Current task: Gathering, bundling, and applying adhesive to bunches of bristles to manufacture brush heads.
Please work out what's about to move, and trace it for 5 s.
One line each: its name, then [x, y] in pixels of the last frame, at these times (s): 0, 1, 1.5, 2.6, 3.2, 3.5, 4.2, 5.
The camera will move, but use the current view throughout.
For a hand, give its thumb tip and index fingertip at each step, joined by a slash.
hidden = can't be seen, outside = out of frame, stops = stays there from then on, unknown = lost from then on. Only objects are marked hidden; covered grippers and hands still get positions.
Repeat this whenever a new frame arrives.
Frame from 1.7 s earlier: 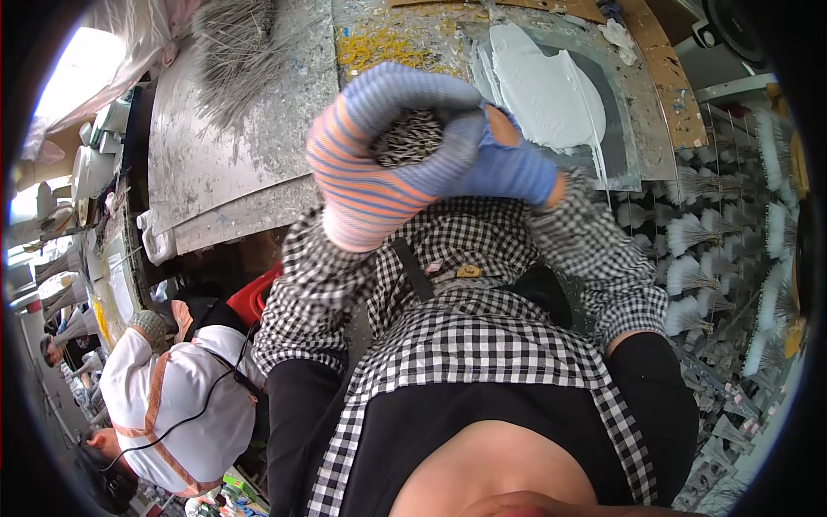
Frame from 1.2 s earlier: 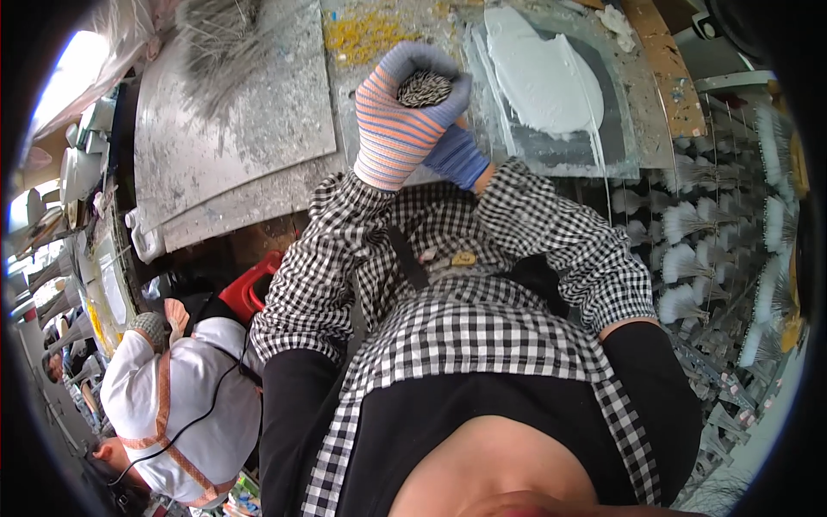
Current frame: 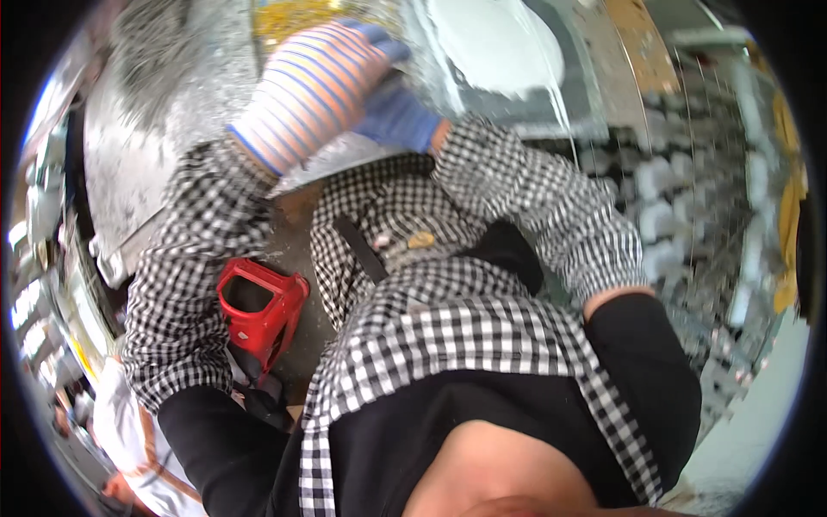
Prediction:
bundle of gray bristles: hidden hidden hidden hidden [467, 53] [317, 99] [231, 54] [223, 102]
left hand: [396, 67]/[407, 41] [554, 39]/[549, 26] [563, 33]/[552, 21] [563, 48]/[556, 36] [487, 66]/[480, 12] [348, 102]/[347, 86] [279, 33]/[271, 36] [264, 60]/[260, 62]
right hand: [331, 112]/[323, 80] [469, 55]/[489, 14] [476, 70]/[494, 30] [481, 60]/[493, 30] [410, 76]/[408, 27] [348, 26]/[336, 12] outside/[320, 11] [343, 26]/[309, 47]

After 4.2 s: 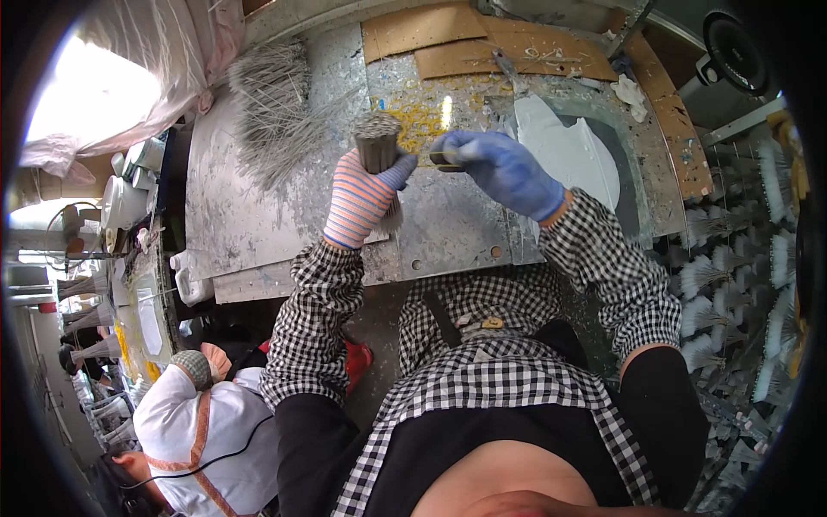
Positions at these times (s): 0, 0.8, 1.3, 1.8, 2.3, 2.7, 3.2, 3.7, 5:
bundle of gray bristles: [381, 168] [376, 201] [412, 210] [436, 233] [464, 261] [430, 205] [449, 231] [450, 232] [436, 195]
yellow rubber band: [437, 164] hidden hidden hidden hidden [419, 200] hidden hidden [405, 150]
left hand: [414, 163]/[407, 163] [405, 182]/[401, 180] [443, 235]/[447, 216] [477, 259]/[474, 232] [479, 238]/[482, 210] [469, 210]/[463, 195] [450, 220]/[461, 219] [433, 224]/[459, 218] [454, 195]/[435, 161]
right hand: [463, 145]/[443, 160] [460, 186]/[441, 190] [432, 241]/[434, 166] [443, 255]/[420, 226] [460, 252]/[424, 221] [461, 216]/[472, 126] [534, 212]/[531, 196] [533, 220]/[528, 209] [518, 203]/[516, 189]

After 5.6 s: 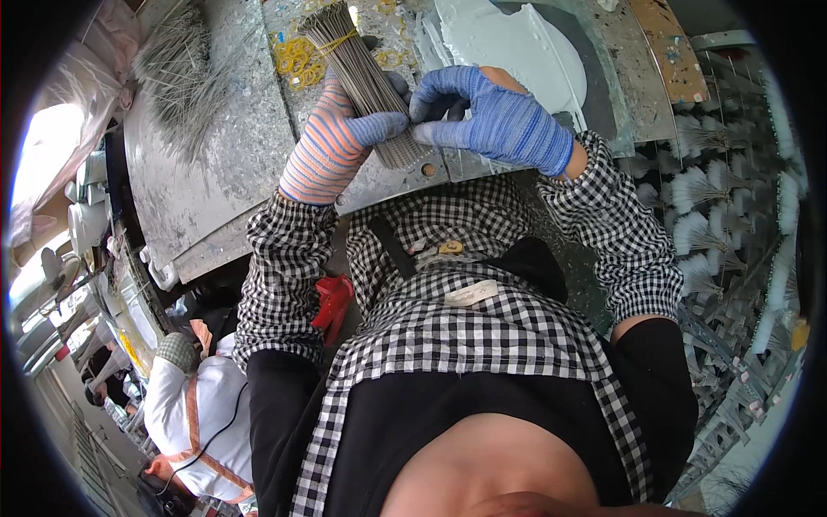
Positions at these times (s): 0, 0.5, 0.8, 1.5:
bundle of gray bristles: [363, 85] [384, 70] [405, 61] [410, 57]
yellow rubber band: [339, 41] [360, 18] hidden hidden
left hand: [400, 122]/[376, 46] [410, 104]/[396, 36] [424, 92]/[410, 36] [440, 84]/[416, 14]
right hand: [422, 139]/[420, 113] [432, 111]/[434, 93] [436, 104]/[448, 83] [437, 101]/[444, 78]

